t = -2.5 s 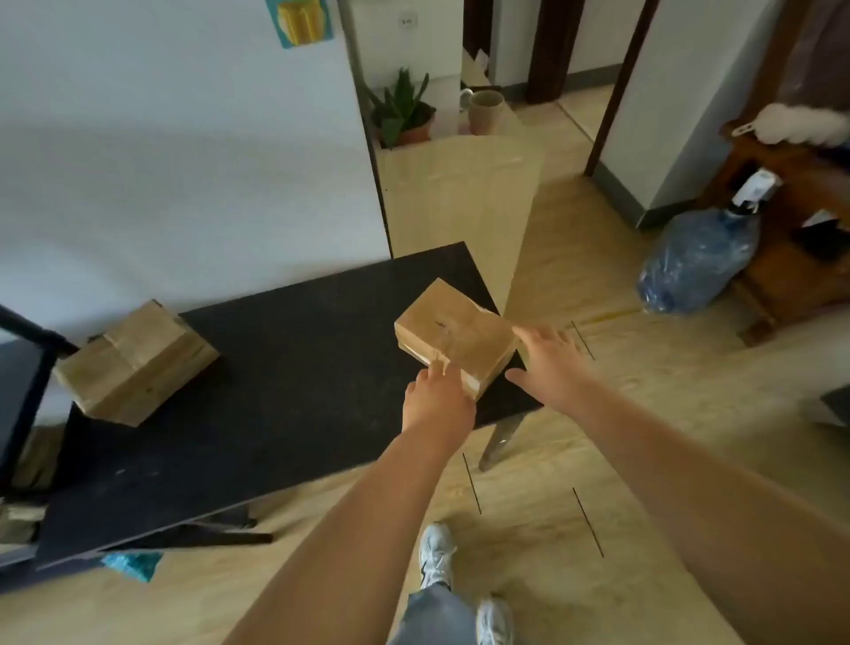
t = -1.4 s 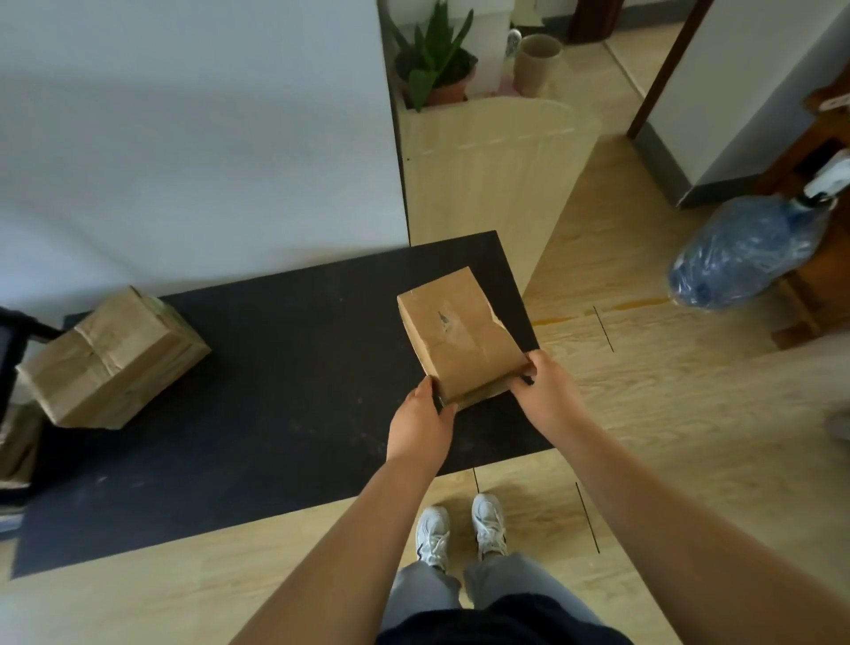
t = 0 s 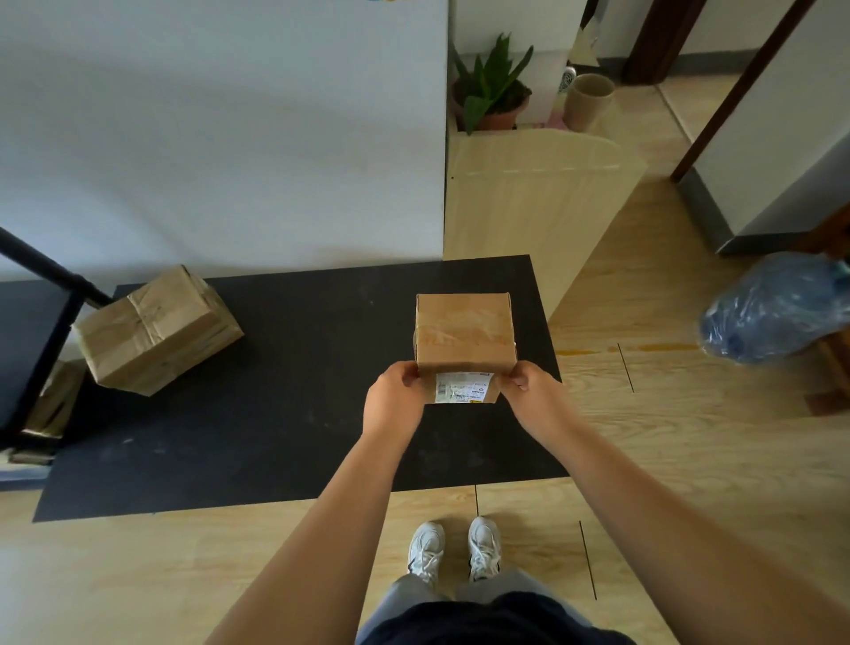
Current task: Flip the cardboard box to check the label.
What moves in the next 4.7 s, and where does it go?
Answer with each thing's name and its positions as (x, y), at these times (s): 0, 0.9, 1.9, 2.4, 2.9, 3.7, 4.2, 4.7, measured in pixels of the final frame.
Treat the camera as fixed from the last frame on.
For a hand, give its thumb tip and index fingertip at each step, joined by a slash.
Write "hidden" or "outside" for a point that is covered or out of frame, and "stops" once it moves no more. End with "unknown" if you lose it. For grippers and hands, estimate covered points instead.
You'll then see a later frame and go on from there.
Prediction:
brown cardboard box with shipping label: (465, 346) (451, 378) (451, 363) (461, 370) (460, 385) (466, 376) (481, 321) (501, 273)
left hand: (416, 371)/(421, 366) (405, 378)/(410, 344) (438, 371)/(420, 371) (422, 376)/(425, 348) (438, 406)/(433, 388) (439, 393)/(413, 376) (432, 330)/(419, 314) (426, 298)/(410, 261)
right hand: (497, 370)/(500, 373) (486, 382)/(490, 342) (485, 400)/(478, 367) (492, 397)/(493, 362) (476, 402)/(497, 376) (487, 381)/(504, 366) (519, 315)/(518, 304) (567, 282)/(558, 260)

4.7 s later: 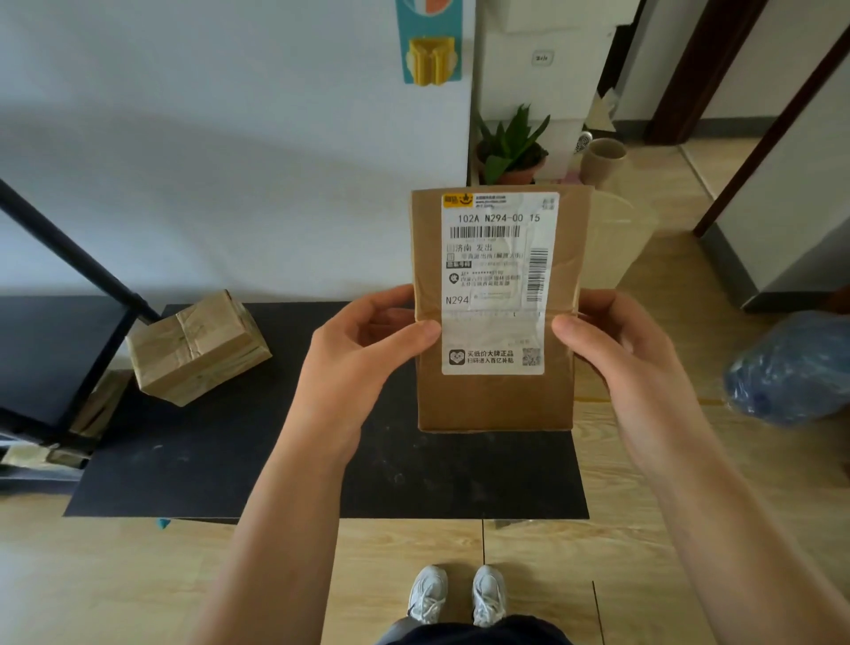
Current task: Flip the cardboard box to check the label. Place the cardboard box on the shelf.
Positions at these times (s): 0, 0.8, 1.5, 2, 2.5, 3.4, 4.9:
brown cardboard box with shipping label: (498, 310) (477, 331) (48, 603) outside outside outside outside
left hand: (433, 327)/(423, 295) (417, 349)/(403, 320) outside outside outside outside outside
right hand: (555, 320)/(550, 301) (535, 330)/(527, 317) (79, 584)/(115, 531) outside outside outside outside

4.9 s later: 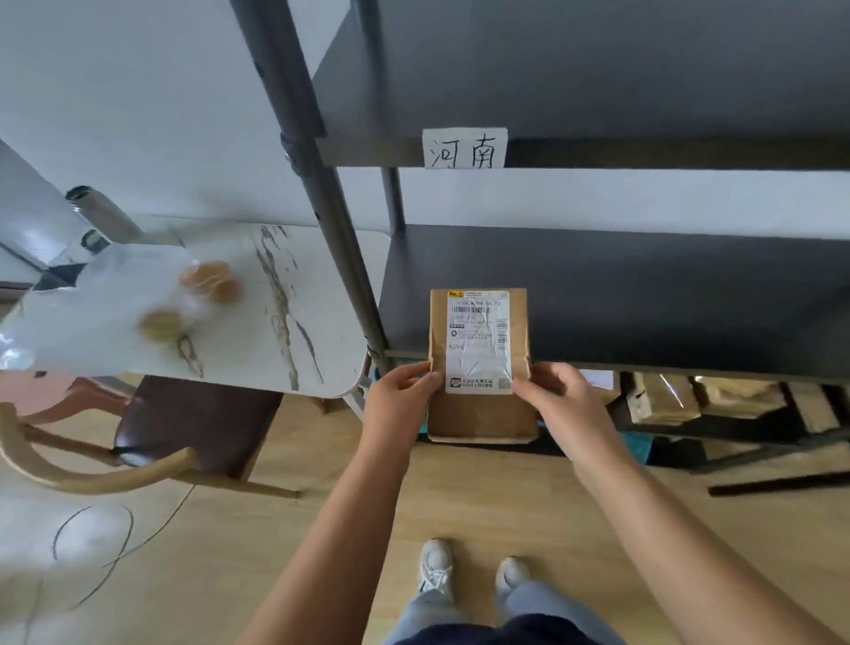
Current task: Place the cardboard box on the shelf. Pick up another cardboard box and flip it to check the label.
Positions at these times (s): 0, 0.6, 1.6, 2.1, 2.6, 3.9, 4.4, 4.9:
brown cardboard box with shipping label: (479, 364) (526, 391) outside outside outside hidden hidden hidden
left hand: (437, 374)/(433, 365) (477, 404)/(465, 391) outside outside outside outside outside outside
right hand: (511, 377)/(522, 368) (563, 418)/(557, 396) outside outside outside outside outside outside

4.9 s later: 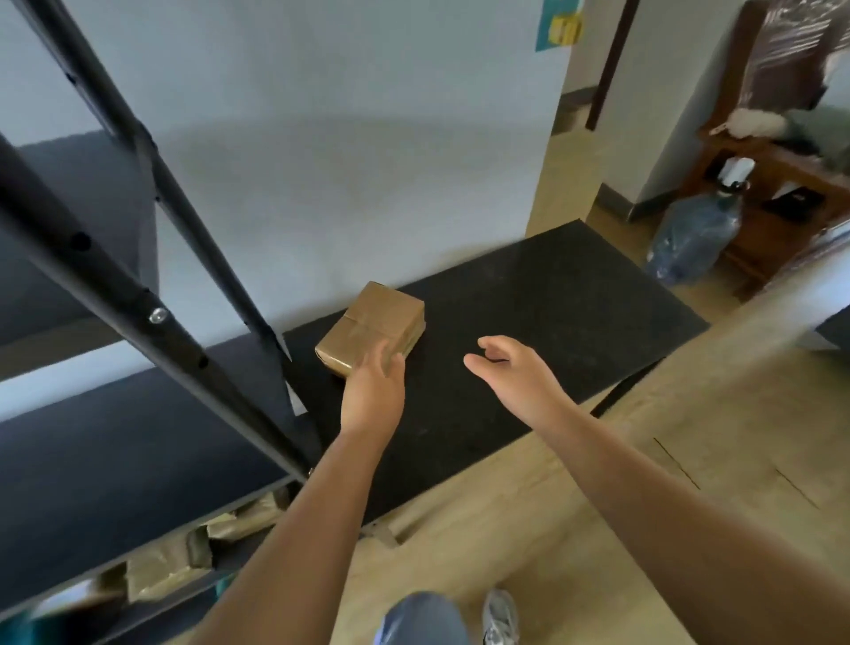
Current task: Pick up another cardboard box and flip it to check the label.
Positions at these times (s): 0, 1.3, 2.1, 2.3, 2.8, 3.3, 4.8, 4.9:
brown cardboard box with shipping label: (371, 330) (416, 343) (441, 341) (445, 337) (443, 337) (453, 364) (447, 354) (446, 356)
left hand: (390, 358)/(377, 343) (417, 367)/(385, 364) (418, 331)/(390, 334) (418, 332)/(397, 329) (435, 358)/(436, 362) (422, 363)/(420, 363) (425, 385)/(418, 351) (432, 388)/(421, 360)
right hand: (467, 351)/(479, 335) (449, 361)/(454, 356) (470, 309)/(461, 302) (474, 309)/(466, 300) (478, 332)/(470, 328) (472, 335)/(464, 327) (486, 376)/(472, 358) (489, 375)/(474, 357)

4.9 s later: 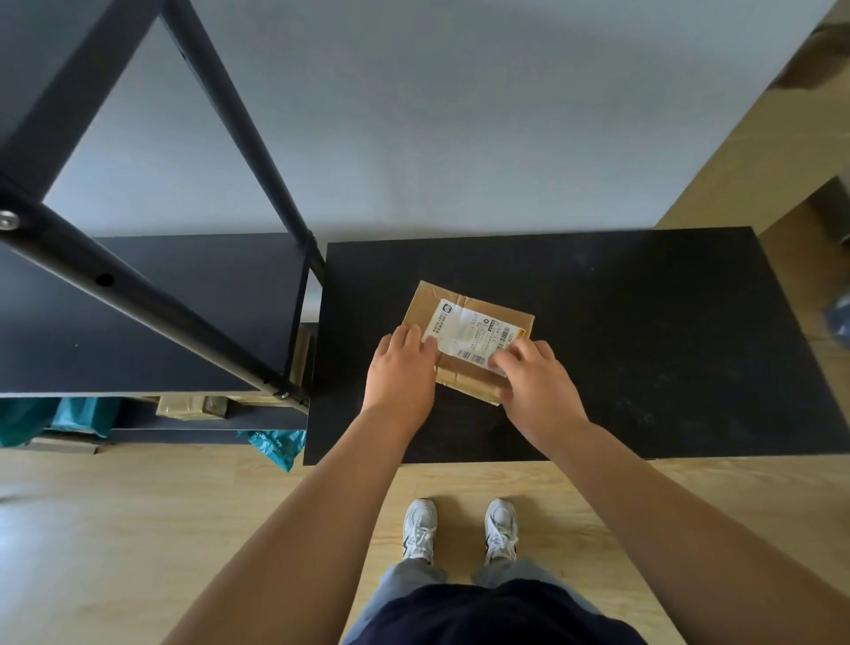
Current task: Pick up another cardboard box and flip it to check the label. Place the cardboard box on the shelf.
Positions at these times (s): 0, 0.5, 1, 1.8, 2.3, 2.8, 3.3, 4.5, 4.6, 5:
brown cardboard box with shipping label: (466, 340) (453, 348) (468, 355) (469, 355) (470, 323) (505, 222) (539, 131) (520, 273) (497, 284) (267, 465)
left hand: (430, 371)/(432, 336) (438, 376)/(436, 353) (422, 353)/(417, 329) (442, 361)/(433, 357) (438, 318)/(420, 312) (452, 235)/(424, 216) (451, 173)/(427, 116) (431, 272)/(420, 263) (400, 289)/(392, 279) (105, 515)/(142, 468)
right hand: (497, 387)/(491, 359) (512, 375)/(498, 340) (478, 385)/(498, 375) (489, 366)/(503, 353) (493, 329)/(508, 321) (545, 236)/(553, 218) (614, 173)/(615, 102) (576, 274)/(565, 232) (554, 289)/(546, 242) (317, 465)/(347, 385)

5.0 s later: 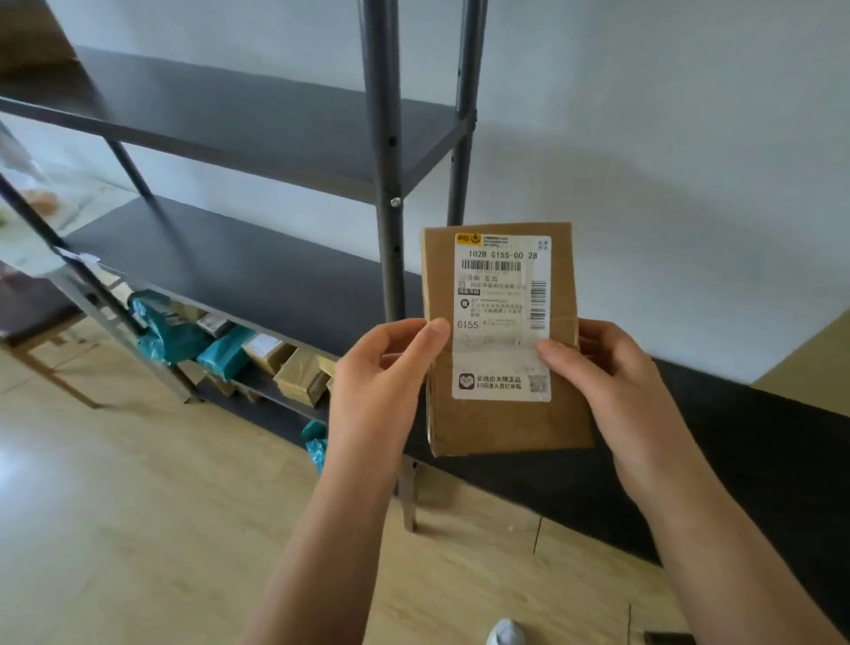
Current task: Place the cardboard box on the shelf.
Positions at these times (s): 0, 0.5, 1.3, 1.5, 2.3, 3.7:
brown cardboard box with shipping label: (503, 338) (134, 436) outside outside outside (68, 210)
left hand: (440, 321)/(436, 321) (40, 427)/(77, 424) outside outside outside (39, 218)/(57, 223)
right hand: (537, 341)/(547, 323) (158, 433)/(209, 403) outside outside outside (54, 224)/(80, 230)

